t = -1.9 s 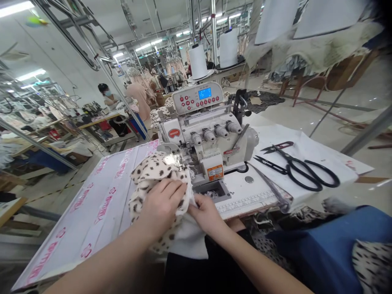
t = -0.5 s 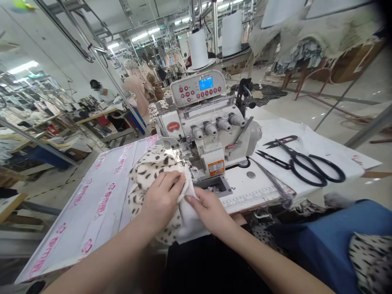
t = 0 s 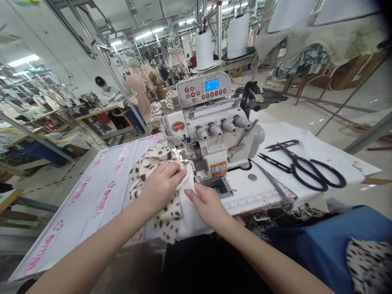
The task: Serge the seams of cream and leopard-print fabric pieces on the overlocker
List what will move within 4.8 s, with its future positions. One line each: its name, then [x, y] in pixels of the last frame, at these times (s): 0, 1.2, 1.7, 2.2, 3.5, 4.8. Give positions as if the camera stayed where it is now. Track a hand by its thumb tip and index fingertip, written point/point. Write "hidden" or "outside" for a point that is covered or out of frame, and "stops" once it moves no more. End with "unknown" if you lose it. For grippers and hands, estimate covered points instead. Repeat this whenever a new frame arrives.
leopard-print and cream fabric piece: [165, 194] [158, 185] [168, 191] [165, 191] [171, 197] [110, 255]
left hand: [181, 176]/[186, 172] [187, 179]/[189, 168] [154, 217]/[160, 209] [178, 231]/[186, 220] [148, 202]/[145, 198] outside
right hand: [188, 190]/[190, 199] [187, 190]/[188, 199] [202, 205]/[199, 193] [197, 198]/[191, 205] [186, 241]/[188, 235] outside

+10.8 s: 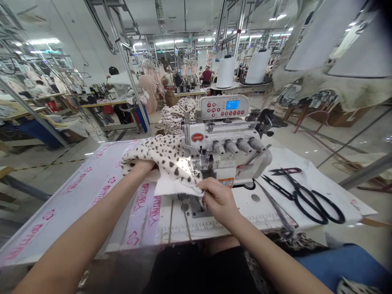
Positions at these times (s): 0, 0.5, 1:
leopard-print and cream fabric piece: [164, 162] [161, 170] [160, 171]

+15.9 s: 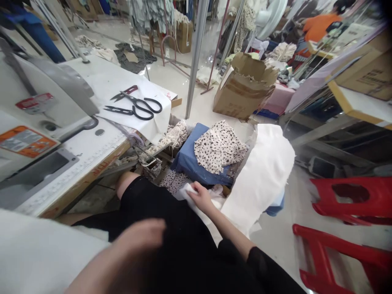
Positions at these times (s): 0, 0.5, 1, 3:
cream fleece fabric piece: [186, 194] [120, 239] [124, 238] hidden
right hand: [186, 191]/[187, 191] [144, 211]/[143, 212] [129, 186]/[131, 184] unknown

